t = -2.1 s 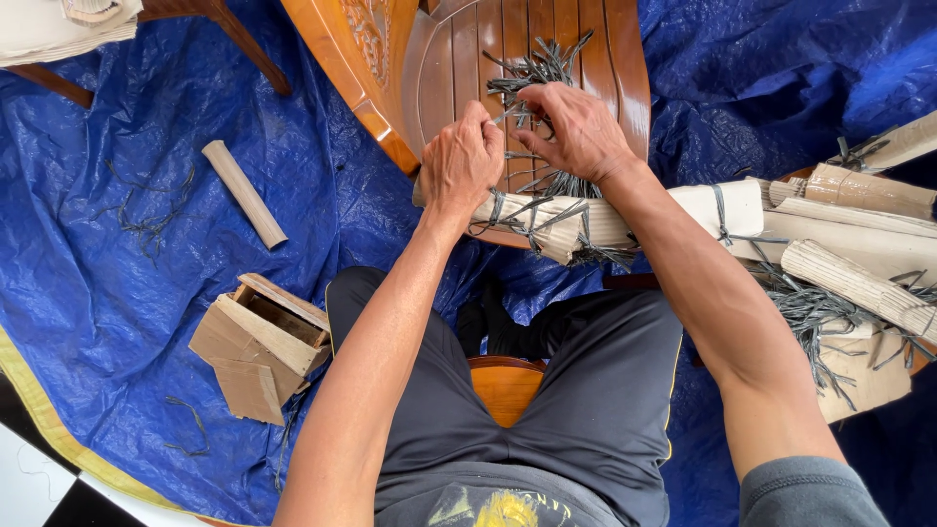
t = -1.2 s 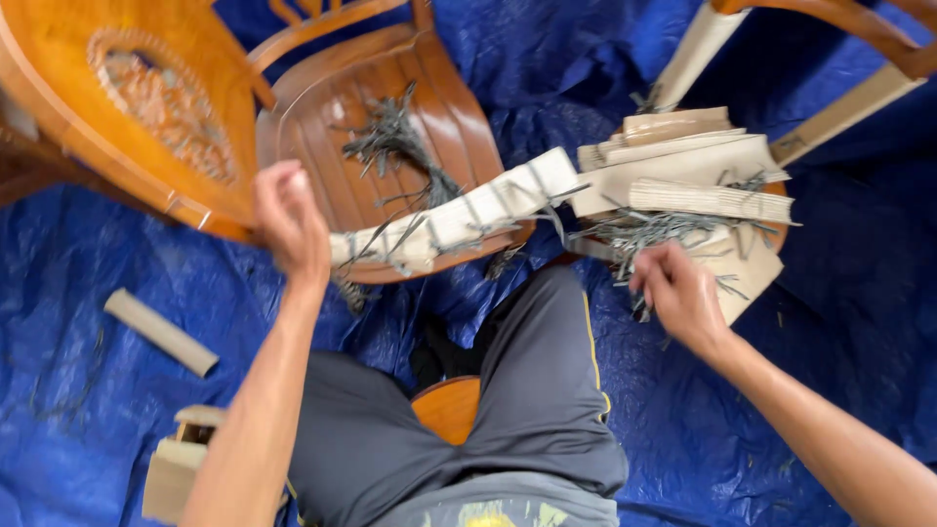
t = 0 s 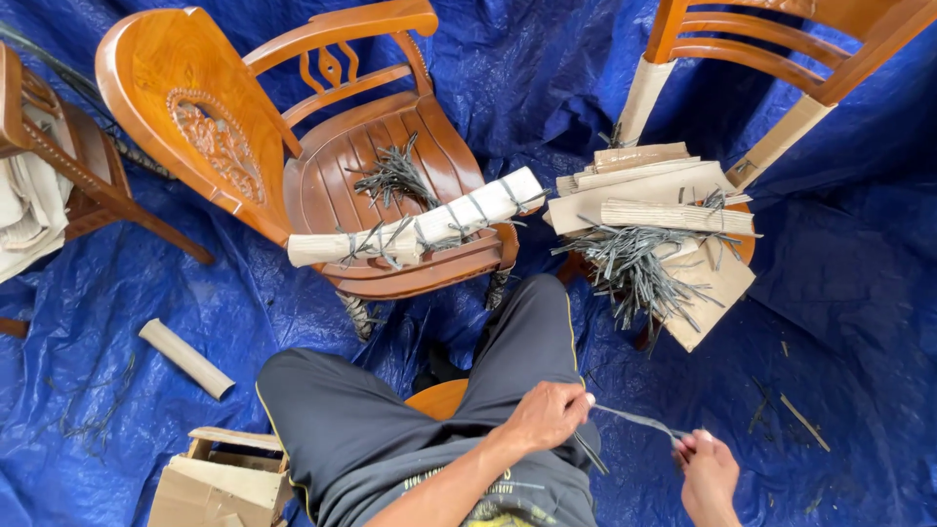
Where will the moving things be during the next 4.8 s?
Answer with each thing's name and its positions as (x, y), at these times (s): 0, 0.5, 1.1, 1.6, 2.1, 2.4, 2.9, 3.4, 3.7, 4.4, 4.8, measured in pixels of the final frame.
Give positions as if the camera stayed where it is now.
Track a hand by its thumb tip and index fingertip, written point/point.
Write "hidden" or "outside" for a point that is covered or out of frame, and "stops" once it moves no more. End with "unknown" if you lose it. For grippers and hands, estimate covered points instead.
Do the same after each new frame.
gray plastic tying string: (627, 416) (508, 344) (426, 332) (377, 303) (326, 208) (316, 219) (325, 235) (326, 256) (314, 255) (316, 284) (310, 268)
left hand: (590, 396)/(576, 418) (447, 348)/(452, 369) (407, 317)/(403, 338) (351, 329)/(363, 352) (322, 305)/(316, 291) (332, 257)/(316, 244) (326, 263)/(321, 256) (338, 261)/(347, 261) (320, 279)/(336, 286) (293, 237)/(289, 236) (325, 230)/(330, 228)
right hand: (703, 432)/(694, 432) (771, 490)/(763, 486) (442, 331)/(440, 339) (397, 264)/(402, 282) (331, 184)/(346, 177) (333, 225)/(336, 222) (316, 220)/(321, 219) (320, 217)/(325, 221) (303, 196)/(309, 200) (327, 291)/(327, 295) (340, 259)/(351, 261)

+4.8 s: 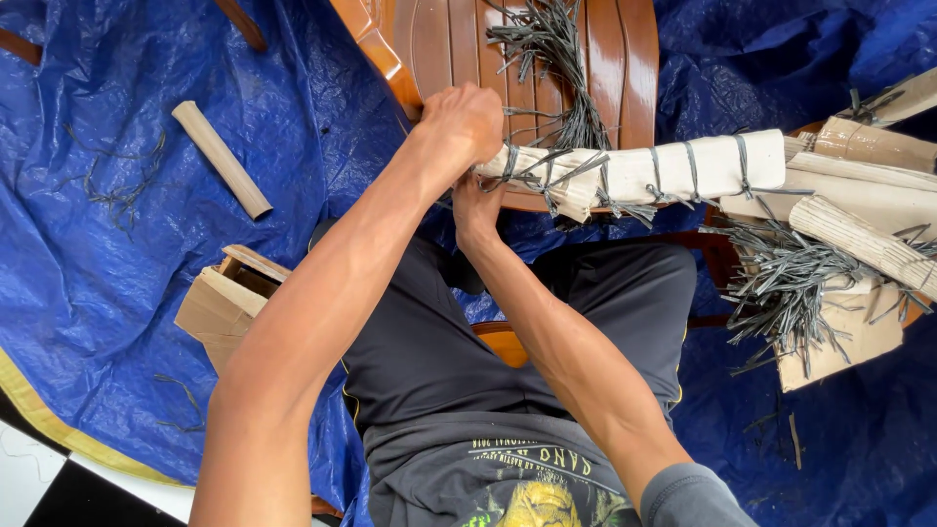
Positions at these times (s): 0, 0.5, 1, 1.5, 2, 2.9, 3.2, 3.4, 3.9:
gray plastic tying string: (463, 190) (467, 165) (471, 136) (475, 134) (480, 158) (478, 144) (463, 155) stops
left hand: (478, 128)/(482, 126) (500, 126)/(480, 132) (482, 134)/(489, 115) (481, 132)/(484, 114) (459, 198)/(461, 188) (449, 202)/(453, 193) (443, 183)/(436, 173) (452, 164)/(446, 153) (433, 151)/(444, 132)
right hand: (464, 159)/(472, 163) (464, 151)/(463, 157) (530, 135)/(536, 133) (485, 126)/(492, 127) (486, 110)/(496, 122) (504, 64)/(512, 71) (471, 136)/(471, 124) (461, 159)/(468, 143) (467, 156)/(468, 148)

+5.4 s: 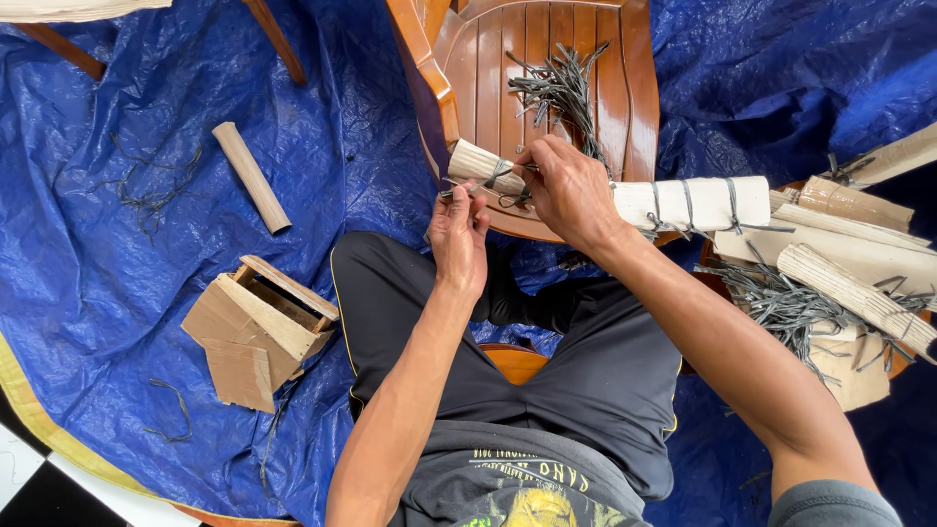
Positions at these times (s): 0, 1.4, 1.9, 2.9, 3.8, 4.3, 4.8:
gray plastic tying string: (495, 174) (485, 193) (481, 181) (497, 190) (497, 187) (496, 180) (491, 188)
left hand: (457, 188)/(469, 190) (482, 201)/(477, 202) (487, 179)/(471, 184) (494, 195)/(488, 187) (486, 183)/(495, 168) (483, 185)/(482, 177) (427, 227)/(420, 211)
right hand: (521, 172)/(529, 165) (491, 175)/(496, 166) (490, 194)/(492, 183) (507, 196)/(504, 186) (504, 201)/(507, 185) (507, 205)/(513, 196) (525, 289)/(527, 279)

